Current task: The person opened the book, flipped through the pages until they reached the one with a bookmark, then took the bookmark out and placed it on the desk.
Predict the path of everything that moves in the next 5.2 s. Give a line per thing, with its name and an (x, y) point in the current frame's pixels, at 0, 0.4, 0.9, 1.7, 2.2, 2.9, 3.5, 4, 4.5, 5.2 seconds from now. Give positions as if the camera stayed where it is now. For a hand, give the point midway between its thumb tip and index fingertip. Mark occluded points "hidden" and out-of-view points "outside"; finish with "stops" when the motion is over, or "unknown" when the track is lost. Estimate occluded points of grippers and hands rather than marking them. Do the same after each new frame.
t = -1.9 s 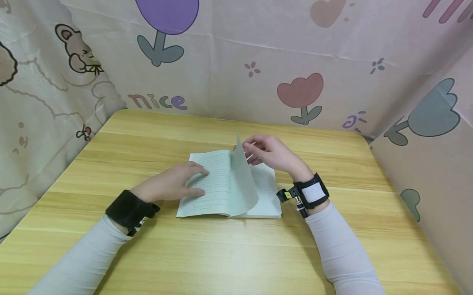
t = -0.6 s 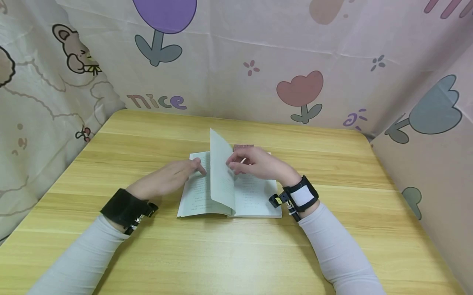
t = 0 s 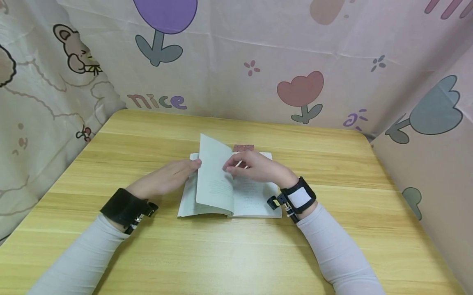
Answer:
left hand: (194, 166) (192, 160) (192, 159) (191, 164) (198, 179) (200, 185) stops
right hand: (221, 171) (220, 173) (218, 175) (217, 177) (217, 177) (240, 161) (253, 159) (251, 158) (251, 157) (255, 152)

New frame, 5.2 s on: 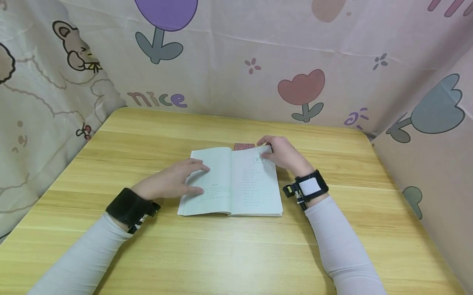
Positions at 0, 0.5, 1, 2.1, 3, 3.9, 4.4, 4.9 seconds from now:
left hand: (200, 183) (200, 183) (200, 182) (195, 167) (195, 167) (188, 174) (190, 163) (199, 180)
right hand: (256, 151) (255, 147) (244, 143) (226, 171) (220, 179) (218, 181) stops

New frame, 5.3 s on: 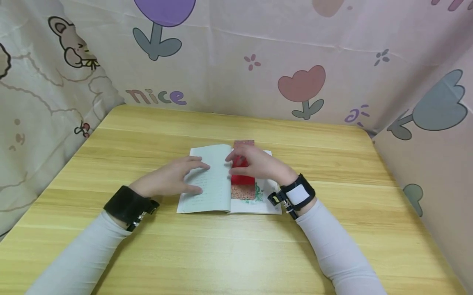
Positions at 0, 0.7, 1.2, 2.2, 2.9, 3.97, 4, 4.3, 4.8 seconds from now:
red bookmark with patterned ends: (243, 170) (244, 169) (242, 167) (244, 165) (260, 157) (293, 163) (293, 163) (295, 165) (295, 169)
right hand: (223, 169) (248, 157) (244, 157) (245, 153) (262, 144) (298, 153) (298, 154) (299, 156) (298, 159)

